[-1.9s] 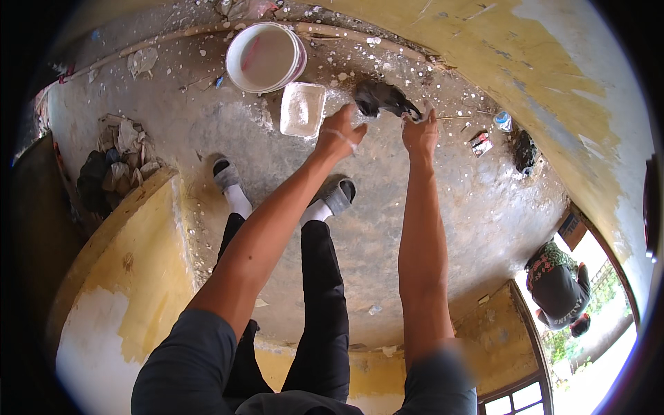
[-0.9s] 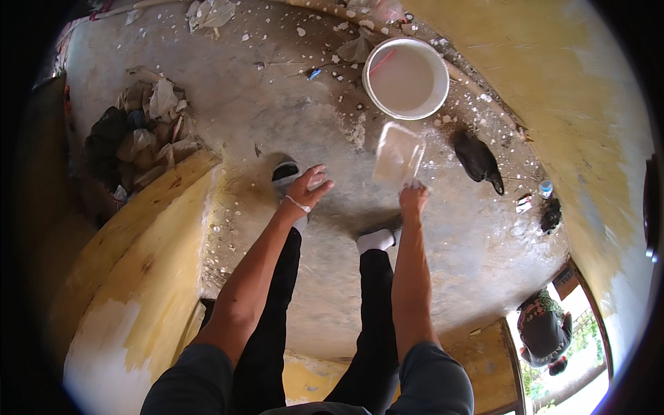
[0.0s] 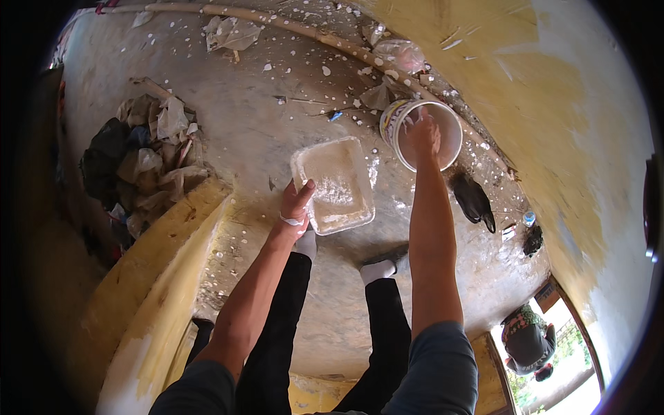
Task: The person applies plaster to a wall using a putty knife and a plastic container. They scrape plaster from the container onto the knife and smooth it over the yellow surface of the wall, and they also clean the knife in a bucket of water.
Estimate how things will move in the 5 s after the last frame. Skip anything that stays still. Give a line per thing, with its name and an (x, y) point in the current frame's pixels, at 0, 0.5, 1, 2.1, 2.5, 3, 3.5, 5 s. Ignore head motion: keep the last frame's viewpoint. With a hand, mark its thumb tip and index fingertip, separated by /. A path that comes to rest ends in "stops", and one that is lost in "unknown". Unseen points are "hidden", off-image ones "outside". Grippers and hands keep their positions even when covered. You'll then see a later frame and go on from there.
rectangular plastic container: (334, 186) (341, 181) (348, 177) (356, 176) (351, 169) (334, 171) (340, 159) (406, 165)
red-handled putty knife: (418, 123) (431, 131) (445, 139) (399, 174) (389, 160) (370, 161) (382, 144) (461, 161)
small translucent plastic cup: hidden hidden hidden hidden hidden hidden (449, 142) (454, 260)
right hand: (413, 123)/(428, 110) (431, 129)/(435, 136) (449, 149)/(458, 143) (409, 188)/(415, 168) (440, 147)/(437, 143) (411, 128)/(421, 123) (440, 155)/(451, 157) (445, 274)/(473, 254)

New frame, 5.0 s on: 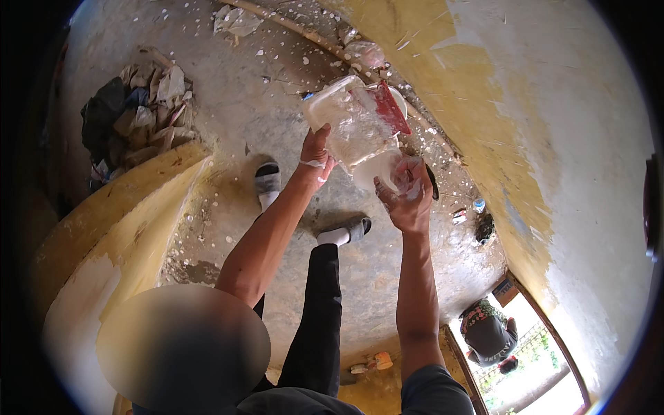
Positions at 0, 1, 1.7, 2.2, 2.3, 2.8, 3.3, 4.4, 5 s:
rectangular plastic container: (350, 122) (348, 118) (346, 121) (327, 116) (322, 114) (332, 117) (329, 124) (351, 138) (406, 158)
red-handled putty knife: (383, 107) (387, 109) (385, 112) (363, 102) (357, 98) (369, 107) (362, 109) (370, 140) (418, 171)
small translucent plastic cup: (382, 172) (370, 156) (373, 165) (407, 170) (409, 173) (338, 181) (371, 180) hidden hidden
left hand: (327, 123)/(334, 117) (331, 124)/(333, 113) (329, 126)/(330, 113) (308, 122)/(308, 108) (301, 121)/(305, 107) (311, 125)/(314, 114) (301, 122)/(311, 118) (330, 137)/(326, 124) (384, 159)/(375, 136)
right hand: (376, 185)/(396, 166) (367, 179)/(388, 145) (371, 183)/(390, 150) (400, 185)/(418, 174) (399, 186)/(415, 175) (339, 182)/(362, 151) (373, 192)/(389, 182) (376, 150)/(380, 152) (424, 185)/(426, 188)

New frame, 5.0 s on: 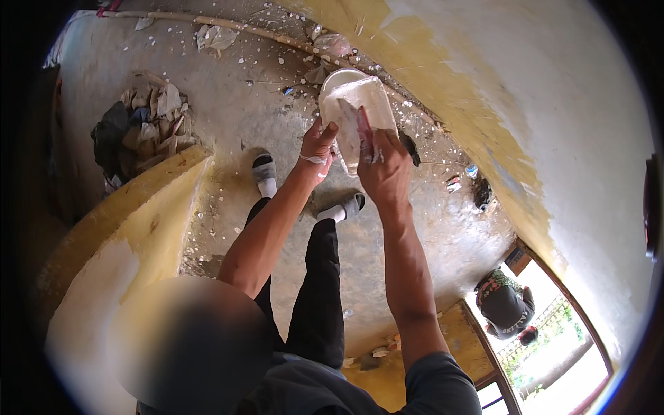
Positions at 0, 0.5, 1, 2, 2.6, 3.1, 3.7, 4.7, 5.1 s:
rectangular plastic container: (359, 122) (368, 125) (375, 125) (368, 128) (364, 128) (367, 130) (360, 131) (354, 124) (351, 128)
red-handled putty knife: (358, 127) (399, 123) (380, 130) (404, 125) (371, 138) (361, 132) (397, 126) (342, 137) (356, 128)
left hand: (335, 124)/(333, 110) (349, 121)/(349, 107) (353, 122)/(352, 110) (342, 112)/(355, 112) (332, 109)/(351, 107) (333, 114)/(352, 110) (331, 114)/(348, 111) (323, 114)/(343, 107) (322, 115)/(340, 106)
right hand: (365, 137)/(368, 140) (406, 134)/(410, 132) (388, 142)/(393, 143) (408, 135)/(414, 138) (373, 148)/(377, 154) (363, 145)/(368, 148) (396, 131)/(401, 143) (347, 149)/(358, 145) (361, 142)/(374, 137)

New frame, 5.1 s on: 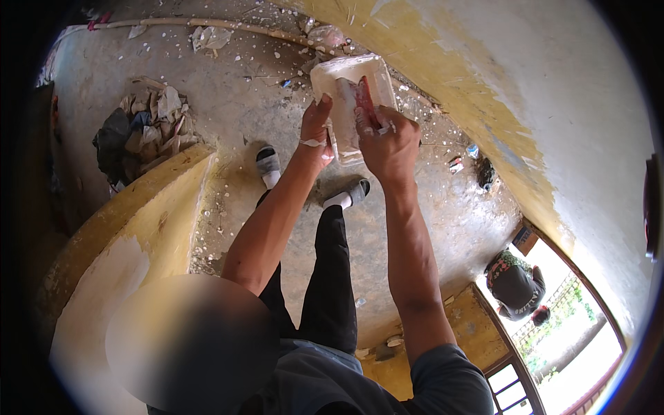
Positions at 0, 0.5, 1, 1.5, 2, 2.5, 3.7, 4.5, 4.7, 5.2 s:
rectangular plastic container: (353, 107) (349, 108) (348, 103) (354, 103) (379, 97) (380, 116) (214, 105) (223, 10) outside outside
red-handled putty knife: (358, 104) (378, 90) (349, 97) (349, 104) (371, 102) (439, 103) hidden hidden hidden hidden
left hand: (325, 95)/(340, 88) (324, 95)/(339, 89) (325, 93)/(335, 86) (327, 91)/(340, 89) (349, 84)/(363, 81) (330, 89)/(358, 76) (81, 86)/(218, 29) outside outside unknown
right hand: (363, 117)/(375, 111) (386, 97)/(390, 101) (355, 107)/(363, 103) (355, 113)/(366, 108) (375, 116)/(387, 112) (453, 135)/(468, 128) unknown

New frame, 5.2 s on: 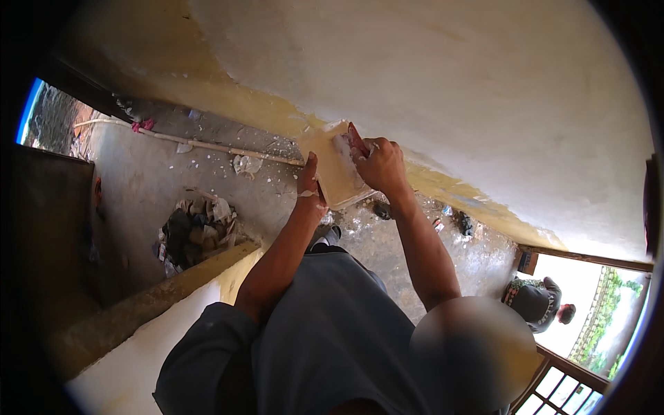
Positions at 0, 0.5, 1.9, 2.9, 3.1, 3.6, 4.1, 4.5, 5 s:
rectangular plastic container: (337, 165) (339, 146) (229, 91) (208, 88) (202, 87) (191, 93) (194, 98) (200, 97) (202, 93)
red-handled putty knife: (352, 143) (364, 133) (215, 82) (202, 74) (196, 75) (190, 83) (206, 81) (211, 75) (191, 76)
left hand: (311, 153)/(330, 149) (303, 130)/(334, 127) (200, 92)/(239, 83) (187, 90)/(219, 81) (183, 88)/(214, 83) (175, 90)/(206, 91) (175, 94)/(207, 93) (182, 95)/(208, 91) (184, 89)/(214, 88)
right hand: (358, 150)/(363, 143) (376, 126)/(369, 126) (218, 86)/(225, 86) (200, 80)/(211, 77) (192, 81)/(203, 77) (188, 85)/(201, 82) (202, 85)/(215, 82) (207, 80)/(220, 78) (187, 87)/(200, 81)

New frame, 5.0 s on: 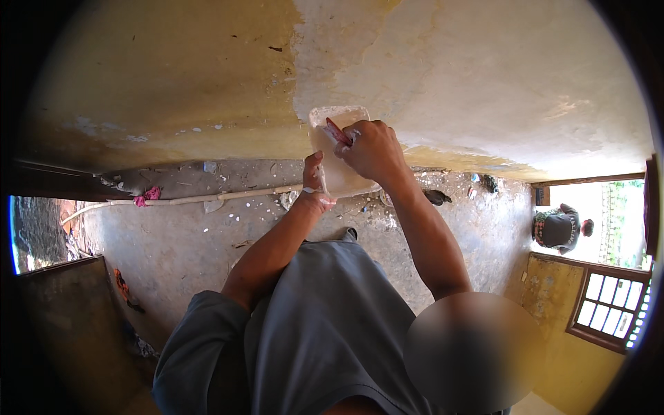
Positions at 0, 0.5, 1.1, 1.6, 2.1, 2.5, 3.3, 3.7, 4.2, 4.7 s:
rectangular plastic container: (343, 151) (343, 147) (336, 143) (340, 139) (348, 140) (359, 138) (443, 131) (469, 140) (483, 142) (505, 152)
red-handled putty knife: (335, 134) (363, 121) (354, 128) (341, 126) (343, 126) (359, 128) (452, 128) (473, 133) (503, 143) (518, 143)
left hand: (320, 151)/(344, 141) (312, 149)/(335, 138) (316, 143)/(339, 135) (319, 139)/(344, 127) (325, 139)/(348, 129) (338, 139)/(360, 130) (423, 119)/(441, 116) (454, 118)/(470, 129) (474, 132)/(483, 140) (500, 146)/(501, 145)
right hand: (343, 150)/(350, 139) (366, 126)/(373, 120) (356, 138)/(369, 135) (343, 135)/(355, 131) (349, 129)/(360, 127) (361, 135)/(373, 128) (455, 137)/(458, 133) (475, 138)/(478, 136) (503, 146)/(507, 148) (520, 149)/(521, 152)

